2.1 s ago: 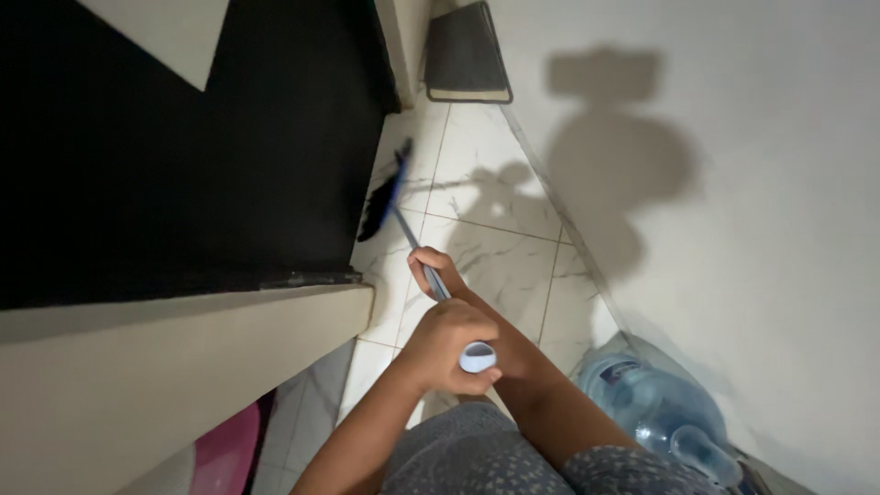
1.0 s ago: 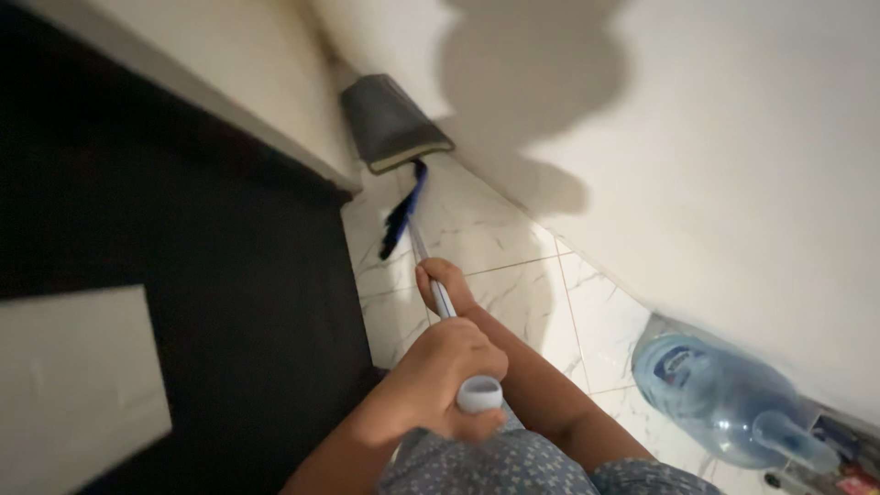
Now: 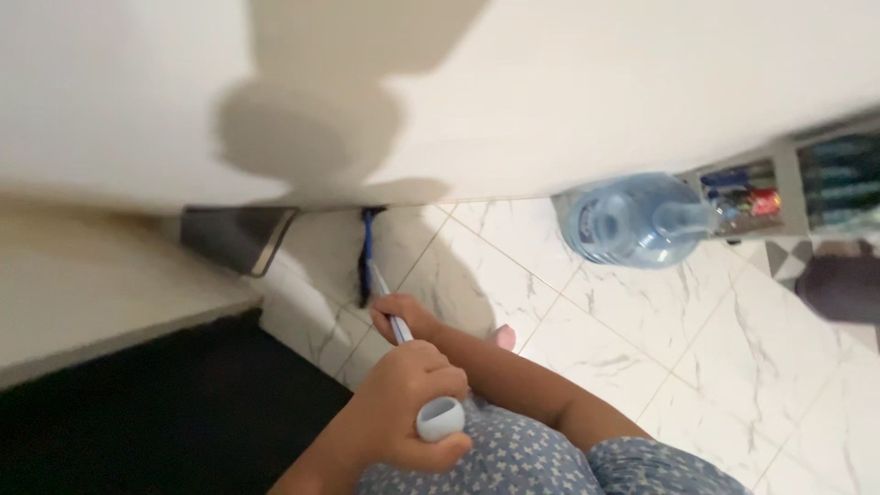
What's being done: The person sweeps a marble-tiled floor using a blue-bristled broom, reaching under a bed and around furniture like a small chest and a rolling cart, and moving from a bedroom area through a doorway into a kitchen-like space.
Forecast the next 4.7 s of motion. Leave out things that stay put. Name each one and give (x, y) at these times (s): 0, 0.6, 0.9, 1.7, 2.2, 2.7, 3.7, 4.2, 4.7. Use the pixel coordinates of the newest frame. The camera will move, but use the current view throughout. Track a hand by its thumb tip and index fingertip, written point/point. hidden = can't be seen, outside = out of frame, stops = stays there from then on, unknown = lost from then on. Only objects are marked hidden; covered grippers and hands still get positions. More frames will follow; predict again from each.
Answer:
blue broom with white handle: (382, 287) (629, 261) (676, 326) (765, 402) (806, 436) (797, 432) outside outside outside
left hand: (460, 453)/(444, 411) (651, 463)/(637, 424) (710, 492)/(709, 452) outside (868, 465)/(819, 447) (809, 427)/(829, 428) outside outside outside
right hand: (375, 315)/(385, 323) (572, 271)/(568, 278) (569, 328)/(583, 333) (630, 369)/(638, 375) (685, 371)/(687, 380) (706, 366)/(703, 372) outside outside outside

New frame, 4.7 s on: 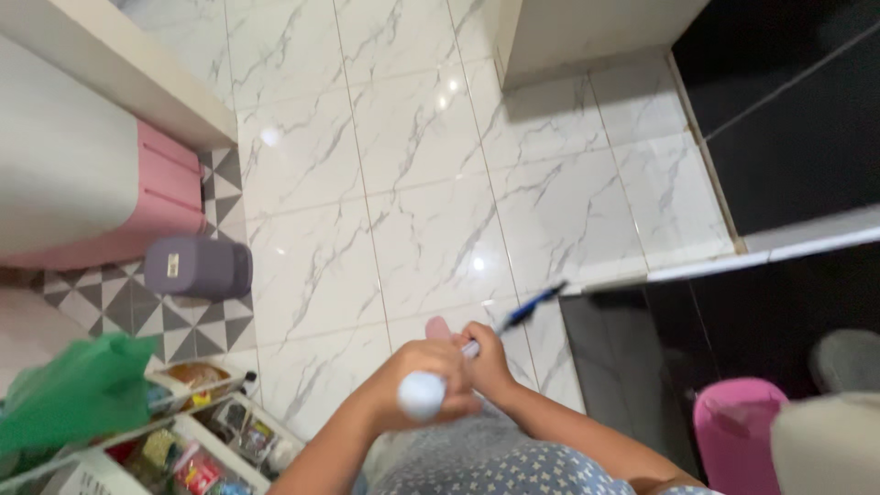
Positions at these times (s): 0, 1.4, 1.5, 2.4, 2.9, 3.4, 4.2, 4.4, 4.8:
blue broom with white handle: (481, 342) (415, 75) (378, 130) (312, 333) (208, 391) (169, 250) (92, 183) (131, 174) (39, 85)
left hand: (478, 414)/(446, 404) (451, 123)/(420, 120) (400, 171)/(386, 166) (285, 462)/(309, 449) (238, 354)/(239, 350) (66, 297)/(86, 301) (5, 195)/(10, 192) (28, 175)/(40, 179) outside
right hand: (453, 336)/(465, 343) (420, 155)/(430, 149) (410, 225)/(411, 215) (376, 355)/(373, 350) (272, 396)/(285, 382) (258, 303)/(258, 298) (174, 247)/(179, 237) (193, 223)/(196, 216) (112, 168)/(118, 160)

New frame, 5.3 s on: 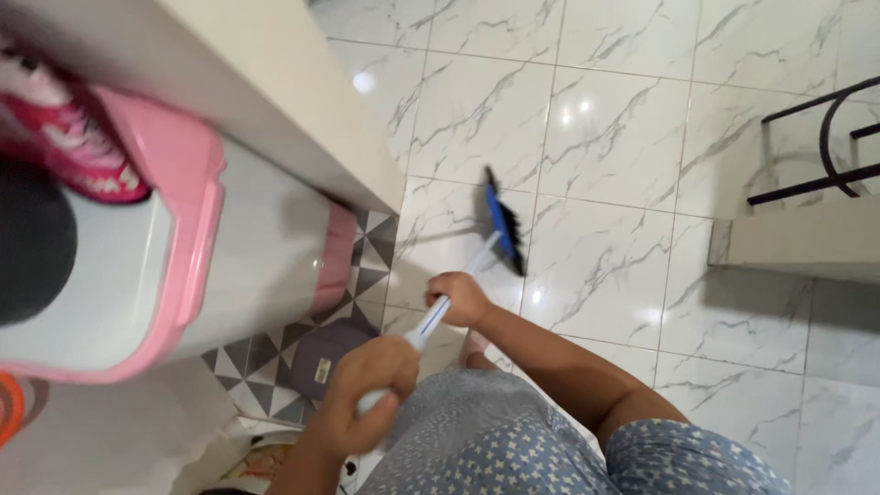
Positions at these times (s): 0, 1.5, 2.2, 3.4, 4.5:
blue broom with white handle: (467, 272) (554, 203) (633, 171) (871, 216) (851, 30)
left hand: (399, 408)/(399, 394) (404, 119)/(420, 155) (571, 267)/(582, 243) outside outside
right hand: (427, 303)/(437, 302) (471, 212)/(490, 213) (565, 177)/(564, 187) (731, 213)/(741, 226) (751, 73)/(748, 85)

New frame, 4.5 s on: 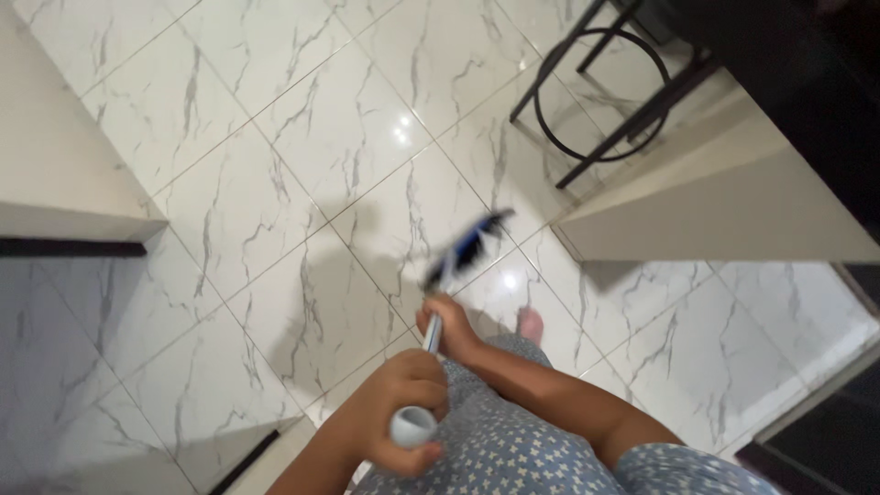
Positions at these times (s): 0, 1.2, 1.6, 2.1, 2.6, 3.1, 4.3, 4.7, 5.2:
blue broom with white handle: (441, 294) (356, 238) outside (384, 427) outside (184, 407) outside outside outside
left hand: (431, 449)/(426, 416) (417, 404)/(379, 380) outside outside outside outside outside outside outside
right hand: (425, 305)/(431, 319) (389, 310)/(402, 300) outside/(476, 480) (443, 412)/(439, 409) outside (275, 412)/(280, 399) outside outside (38, 252)/(44, 247)

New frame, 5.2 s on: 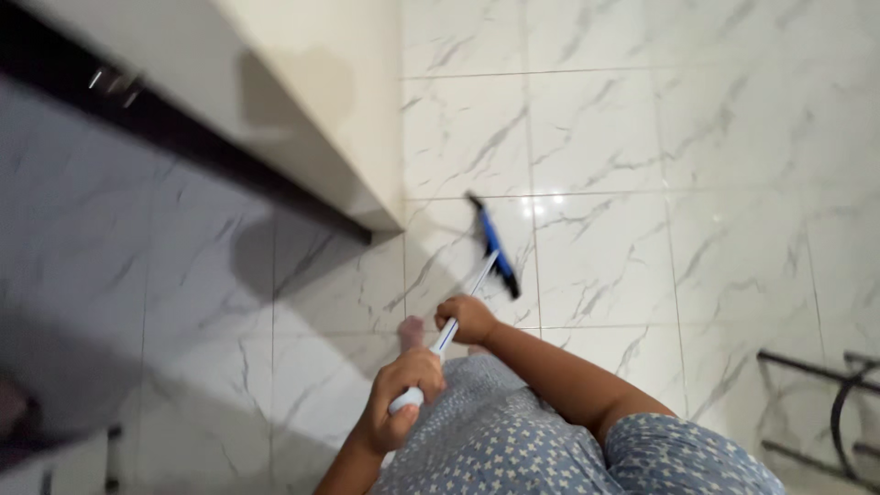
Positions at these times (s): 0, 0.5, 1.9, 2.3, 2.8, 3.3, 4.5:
blue broom with white handle: (469, 292) (509, 313) (690, 312) (808, 275) (765, 326) outside outside
left hand: (419, 402)/(423, 396) (365, 245)/(402, 284) (692, 347)/(686, 322) (798, 344)/(788, 327) (789, 280)/(786, 277) outside outside
right hand: (439, 322)/(447, 321) (454, 305)/(462, 309) (612, 283)/(615, 294) (694, 258)/(708, 273) (674, 305)/(677, 312) (780, 140)/(786, 155) (866, 361)/(869, 369)

